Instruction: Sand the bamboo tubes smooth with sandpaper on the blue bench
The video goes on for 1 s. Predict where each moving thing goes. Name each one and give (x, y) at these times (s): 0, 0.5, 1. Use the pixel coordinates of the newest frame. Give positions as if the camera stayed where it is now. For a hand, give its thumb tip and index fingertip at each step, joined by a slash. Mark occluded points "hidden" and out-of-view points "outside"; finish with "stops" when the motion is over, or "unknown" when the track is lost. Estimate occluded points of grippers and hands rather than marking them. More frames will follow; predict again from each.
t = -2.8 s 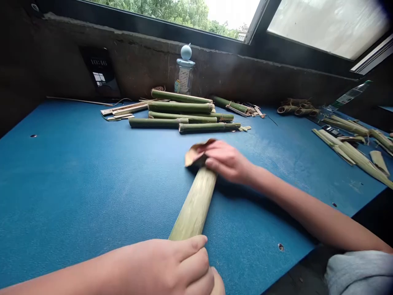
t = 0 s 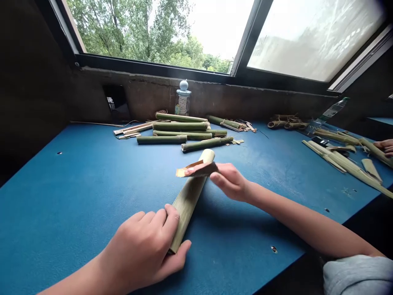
folded sandpaper sheet: (196, 169) (202, 162) (203, 160)
left hand: (183, 239)/(176, 214) (183, 236)/(176, 213) (177, 229)/(159, 230)
right hand: (211, 177)/(187, 174) (205, 168)/(194, 163) (203, 168)/(191, 163)

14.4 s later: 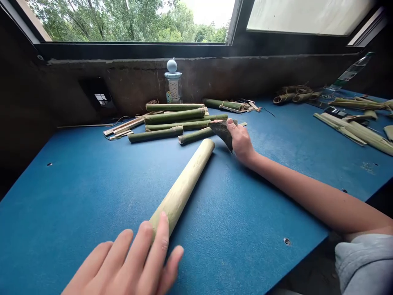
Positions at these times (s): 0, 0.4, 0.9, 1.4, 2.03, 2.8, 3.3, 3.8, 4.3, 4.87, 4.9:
pale peeled bamboo tube: hidden (193, 194) (184, 194) (187, 192) (185, 185) (193, 184) (206, 171) (215, 161) (204, 165) (199, 169) (199, 169)
folded sandpaper sheet: (223, 132) (208, 138) (200, 149) (205, 143) (206, 140) (218, 135) (218, 142) (231, 124) (193, 163) stops
right hand: (227, 119)/(213, 124) (213, 128)/(201, 141) (207, 156)/(197, 155) (199, 155)/(188, 154) (196, 160)/(186, 158) (220, 142)/(210, 137) (217, 146)/(216, 146) (235, 119)/(228, 134) (193, 176)/(180, 168) (189, 190)/(169, 180) (192, 182)/(175, 173)

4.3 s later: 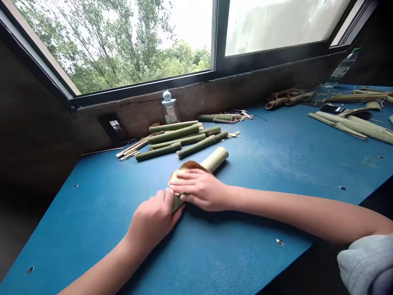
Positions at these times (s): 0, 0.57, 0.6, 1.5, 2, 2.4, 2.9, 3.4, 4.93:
pale peeled bamboo tube: (198, 175) (192, 179) (192, 179) (186, 174) (192, 197) (191, 198) (190, 200) (186, 202) (188, 197)
folded sandpaper sheet: (186, 174) (182, 174) (183, 173) (213, 141) (200, 150) (192, 155) (198, 150) (185, 175) (195, 150)
left hand: (179, 203)/(168, 196) (177, 203)/(168, 201) (177, 203)/(167, 201) (168, 199)/(169, 186) (190, 244)/(192, 213) unknown
right hand: (186, 185)/(176, 180) (183, 197)/(167, 190) (185, 191)/(172, 184) (213, 138)/(222, 148) (206, 148)/(213, 158) (196, 168)/(192, 170) (203, 157)/(201, 163) (194, 175)/(184, 176) (197, 158)/(199, 163)

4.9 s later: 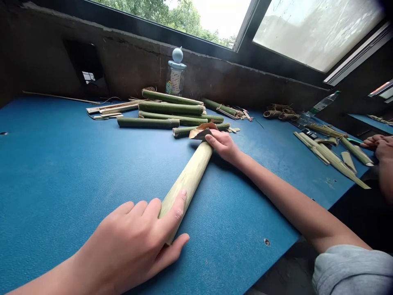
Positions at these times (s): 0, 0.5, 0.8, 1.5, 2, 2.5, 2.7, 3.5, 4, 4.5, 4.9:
pale peeled bamboo tube: (187, 184) (182, 186) (181, 185) (99, 121) (66, 167) (115, 190) (116, 187) (119, 172) (127, 175) (126, 171) (127, 162)
folded sandpaper sheet: (203, 132) (184, 155) (196, 136) (203, 141) (204, 140) (189, 165) (183, 168) (178, 158) (183, 150) (187, 149) (174, 173)
left hand: (179, 233)/(182, 200) (175, 227)/(150, 223) (169, 224)/(143, 229) (136, 143)/(124, 109) (134, 173)/(128, 157) (177, 194)/(155, 182) (176, 191)/(158, 182) (152, 178)/(127, 171) (163, 181)/(144, 169) (163, 176)/(140, 163) (159, 165)/(142, 161)
right hand: (205, 141)/(201, 148) (194, 170)/(179, 168) (200, 151)/(189, 150) (199, 149)/(191, 148) (201, 146)/(200, 152) (188, 182)/(166, 169) (182, 192)/(163, 172) (179, 181)/(161, 166) (183, 151)/(172, 155) (184, 158)/(173, 151) (181, 184)/(163, 169)

